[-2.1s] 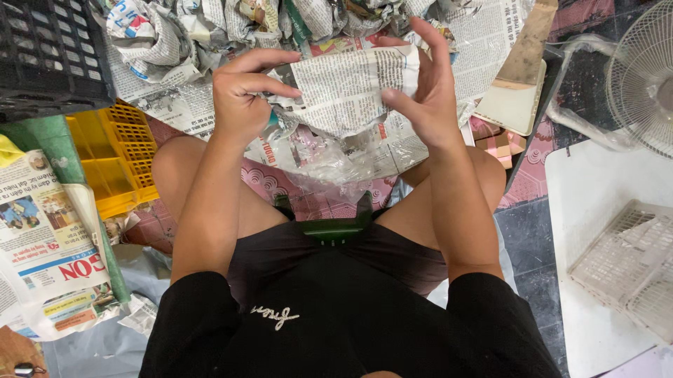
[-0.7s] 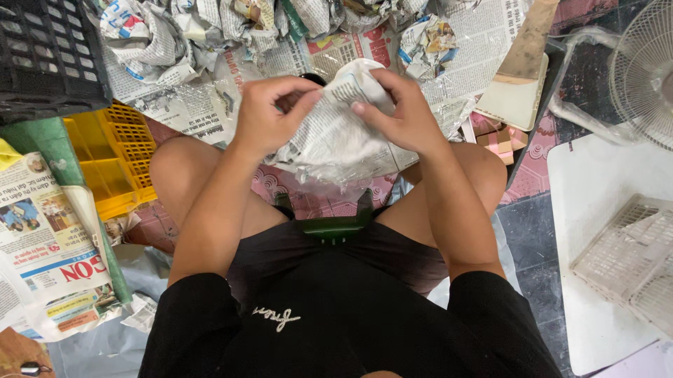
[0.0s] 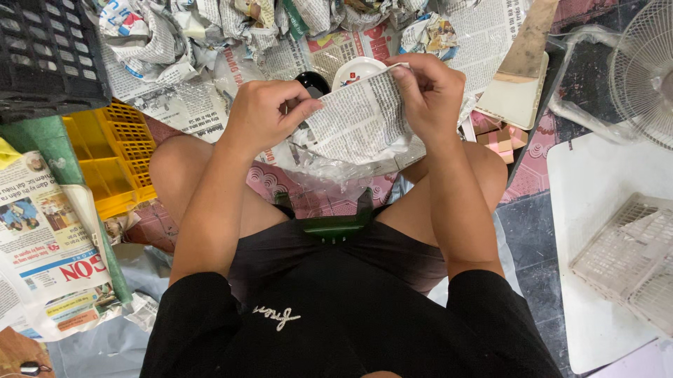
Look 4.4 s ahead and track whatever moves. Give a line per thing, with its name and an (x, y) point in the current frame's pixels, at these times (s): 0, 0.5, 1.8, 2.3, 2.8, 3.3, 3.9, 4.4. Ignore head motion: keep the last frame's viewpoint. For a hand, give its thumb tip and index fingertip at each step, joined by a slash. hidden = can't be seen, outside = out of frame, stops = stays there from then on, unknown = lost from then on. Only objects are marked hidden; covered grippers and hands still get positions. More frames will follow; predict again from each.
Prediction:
black-and-white newspaper piece: (355, 116) (351, 94) (334, 73) (337, 59) (343, 111) (333, 125) (333, 100) (333, 112)
left hand: (321, 107)/(307, 107) (332, 126)/(330, 115) (307, 78)/(311, 83) (311, 84)/(312, 73) (297, 92)/(314, 91) (305, 100)/(319, 81) (322, 99)/(315, 80) (332, 114)/(330, 96)
right hand: (395, 67)/(395, 61) (370, 125)/(377, 58) (367, 83)/(363, 89) (367, 86)/(370, 71) (369, 95)/(374, 75) (361, 101)/(363, 95) (363, 104)/(348, 93) (343, 124)/(356, 59)

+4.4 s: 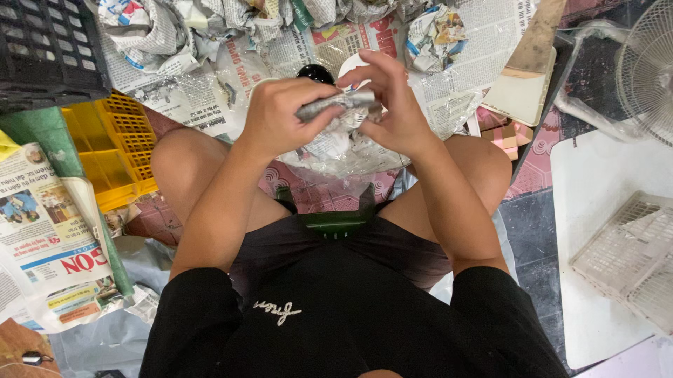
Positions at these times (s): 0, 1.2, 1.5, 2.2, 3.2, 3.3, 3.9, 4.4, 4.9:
black-and-white newspaper piece: (339, 107) (336, 98) (343, 89) (353, 83) (350, 107) (348, 106) (347, 94) (353, 113) (356, 75)
left hand: (338, 109)/(337, 90) (325, 88)/(320, 73) (329, 94)/(324, 67) (325, 84)/(326, 67) (313, 106)/(328, 118) (312, 113)/(333, 115) (335, 91)/(329, 78) (348, 118)/(342, 109) (337, 88)/(334, 87)
right hand: (349, 120)/(363, 53) (350, 111)/(352, 75) (368, 86)/(368, 68) (382, 91)/(374, 66) (363, 113)/(357, 82) (363, 109)/(359, 79) (358, 106)/(363, 69) (369, 83)/(363, 75) (351, 94)/(355, 82)

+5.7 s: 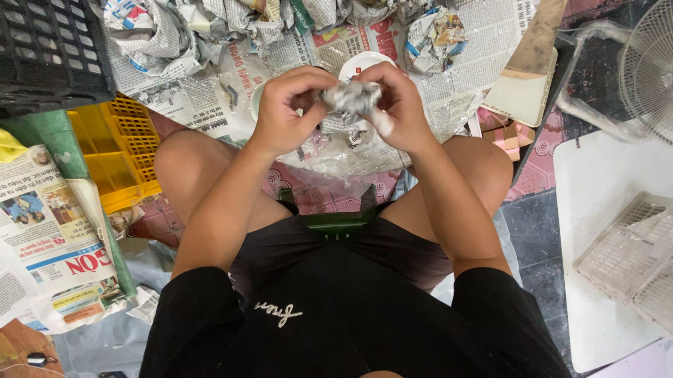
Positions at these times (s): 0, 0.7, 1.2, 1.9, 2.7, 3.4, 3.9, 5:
black-and-white newspaper piece: (352, 102) (343, 106) (341, 93) (345, 91) (349, 88) (341, 91) stops
left hand: (322, 103)/(336, 88) (312, 105)/(335, 100) (331, 91)/(331, 75) (334, 94)/(334, 90) (337, 94)/(335, 82) (340, 103)/(338, 92) (337, 94)/(327, 88) (331, 95)/(327, 83)
right hand: (354, 106)/(358, 90) (348, 109)/(358, 64) (355, 90)/(346, 80) (360, 87)/(357, 89) (355, 100)/(354, 83) (353, 93)/(347, 85) (349, 92)/(347, 77) (349, 93)/(351, 77)

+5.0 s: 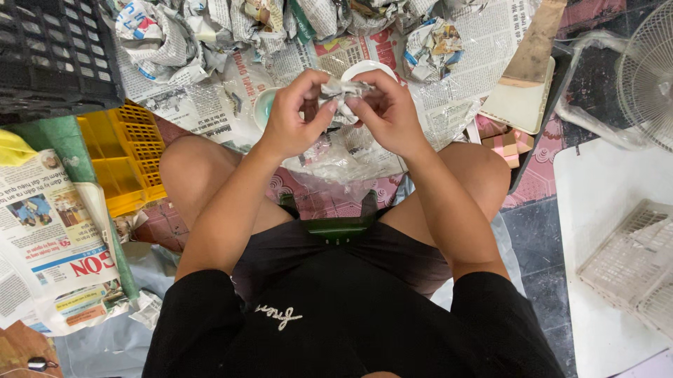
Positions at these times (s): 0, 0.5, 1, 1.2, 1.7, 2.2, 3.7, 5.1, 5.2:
black-and-white newspaper piece: (342, 98) (343, 107) (339, 104) (342, 102) (343, 104) (323, 115) hidden hidden hidden
left hand: (333, 103)/(329, 91) (317, 111)/(333, 115) (331, 100)/(331, 94) (333, 102)/(328, 98) (326, 103)/(331, 91) (221, 70)/(257, 45) (304, 91)/(308, 51) (355, 124)/(369, 108) (355, 124)/(369, 108)
right hand: (351, 101)/(352, 86) (356, 98)/(344, 87) (352, 103)/(347, 85) (344, 113)/(343, 88) (347, 113)/(349, 93) (335, 125)/(340, 107) (330, 123)/(314, 86) (400, 71)/(464, 12) (395, 72)/(457, 15)

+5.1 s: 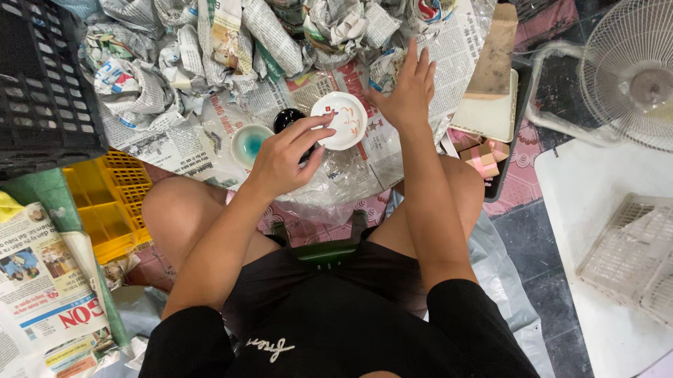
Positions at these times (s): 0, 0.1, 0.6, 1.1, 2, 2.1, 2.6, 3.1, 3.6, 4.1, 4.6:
newspaper sheet with red and blue headlines: (387, 71) (387, 71) (384, 69) (391, 69) (298, 127) (301, 132) (320, 136) (313, 146) (316, 127) (314, 135) (298, 124)
left hand: (319, 150)/(329, 134) (319, 150)/(329, 134) (320, 151)/(329, 132) (320, 148)/(325, 126) (288, 125)/(310, 115) (294, 130)/(308, 114) (292, 133)/(315, 118) (297, 135)/(325, 134) (284, 126)/(321, 128) (282, 120)/(318, 116) (248, 106)/(290, 98)
right hand: (365, 94)/(414, 37) (361, 96)/(409, 40) (364, 93)/(406, 45) (371, 95)/(413, 35) (313, 140)/(317, 110) (316, 132)/(317, 116) (362, 91)/(360, 90) (349, 120)/(338, 109) (342, 114)/(356, 95) (335, 122)/(339, 101) (365, 134)/(356, 145)

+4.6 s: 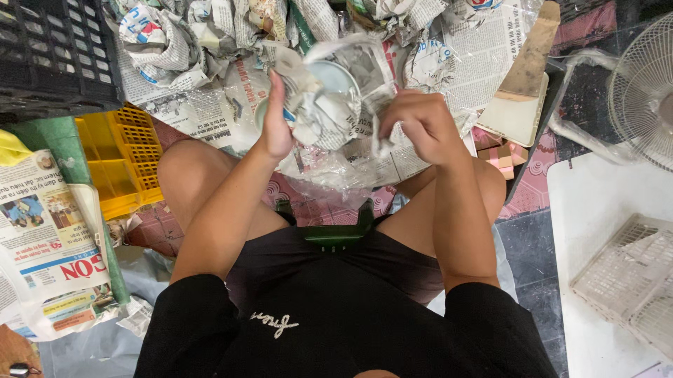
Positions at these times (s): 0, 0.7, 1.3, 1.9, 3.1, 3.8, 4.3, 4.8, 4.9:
newspaper sheet with red and blue headlines: (331, 100) (357, 111) (312, 64) (296, 50) (317, 58) (349, 111) (338, 118) (351, 106) (350, 105)
pale blue-white saucer: (332, 84) (368, 84) (402, 84) (372, 98) (369, 117) hidden hidden hidden hidden
left hand: (273, 76)/(317, 72) (318, 109)/(341, 106) (241, 68)/(269, 42) (213, 68)/(235, 40) (241, 68)/(269, 45) (302, 106)/(294, 42) (277, 84)/(286, 59) (280, 70)/(284, 71) (272, 62)/(277, 68)
right hand: (398, 120)/(386, 130) (368, 111)/(375, 101) (432, 65)/(434, 76) (395, 82)/(401, 87) (390, 93)/(400, 77) (360, 100)/(403, 42) (384, 85)/(385, 70) (409, 69)/(399, 74) (408, 68)/(398, 72)

